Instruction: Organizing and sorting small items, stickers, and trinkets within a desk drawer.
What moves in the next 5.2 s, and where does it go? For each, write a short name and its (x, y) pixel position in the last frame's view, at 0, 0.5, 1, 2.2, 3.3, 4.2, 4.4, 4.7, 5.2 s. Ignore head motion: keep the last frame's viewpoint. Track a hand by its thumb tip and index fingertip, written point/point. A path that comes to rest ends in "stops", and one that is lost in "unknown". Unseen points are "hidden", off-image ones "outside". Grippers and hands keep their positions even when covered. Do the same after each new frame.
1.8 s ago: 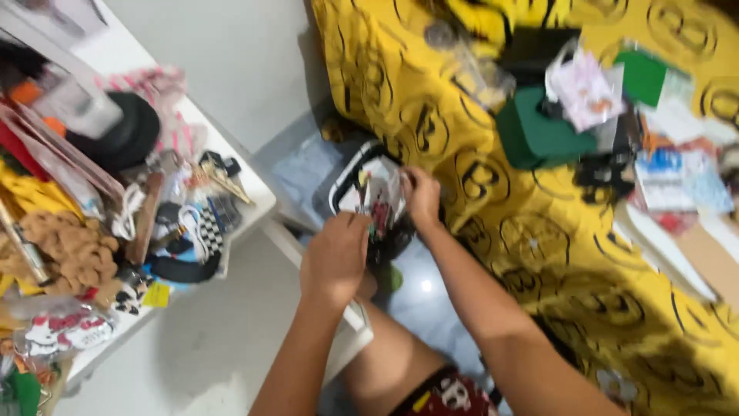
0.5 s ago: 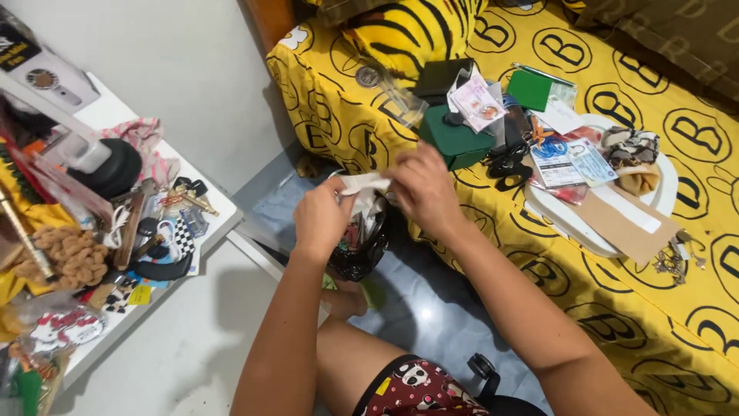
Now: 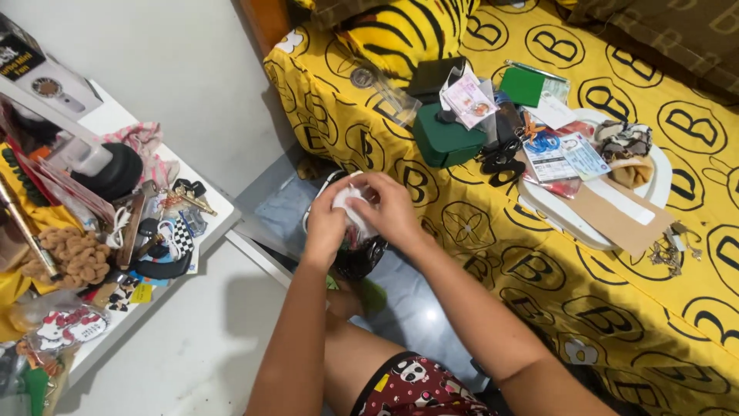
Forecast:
white wipe: (352, 206) (362, 212) (280, 251) (164, 320) outside outside outside (262, 347) (268, 342)
left hand: (340, 211)/(352, 180) (344, 207)/(339, 191) (269, 278)/(257, 261) outside outside outside outside outside outside
right hand: (348, 204)/(353, 182) (382, 184)/(384, 182) (293, 247)/(287, 233) (161, 322)/(161, 319) (155, 415)/outside outside outside (268, 345)/(268, 350) (267, 342)/(265, 345)

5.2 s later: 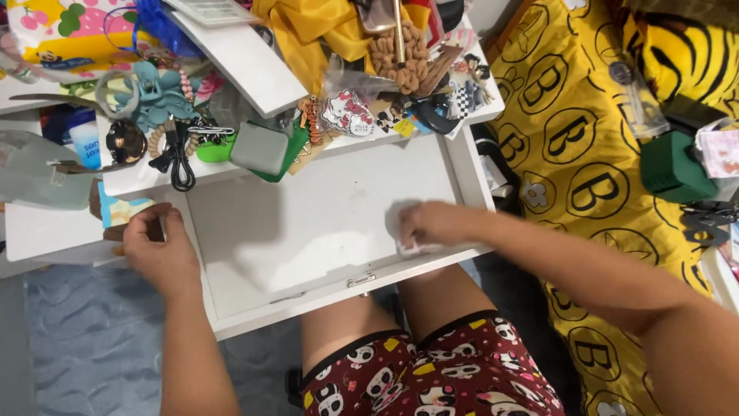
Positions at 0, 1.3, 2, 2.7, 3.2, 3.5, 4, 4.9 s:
white wipe: (411, 242) (283, 190) (410, 145) (340, 185) (277, 238) (338, 214) (354, 188) (321, 201)
left hand: (172, 211)/(167, 209) (261, 205)/(254, 200) (265, 207)/(259, 201) (265, 210)/(259, 204) (262, 210)/(255, 206) stops
right hand: (410, 241)/(407, 242) (298, 194)/(285, 186) (414, 148)/(412, 145) (351, 195)/(348, 183) (291, 232)/(269, 236) (357, 224)/(334, 225) (369, 204)/(361, 186) (335, 197)/(333, 182)

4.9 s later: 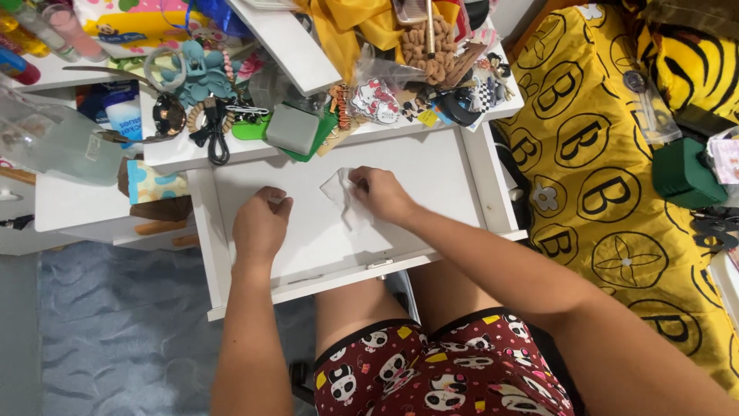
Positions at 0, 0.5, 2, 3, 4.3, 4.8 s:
white wipe: (342, 194) (341, 210) (523, 174) (519, 172) (369, 179) (322, 198)
left hand: (288, 201)/(282, 199) (291, 203)/(285, 200) (551, 180)/(553, 168) (520, 166)/(530, 153) (352, 205)/(345, 188) (293, 220)/(287, 208)
right hand: (355, 190)/(355, 176) (367, 215)/(329, 203) (520, 172)/(520, 170) (532, 174)/(530, 168) (377, 189)/(373, 182) (336, 211)/(317, 204)

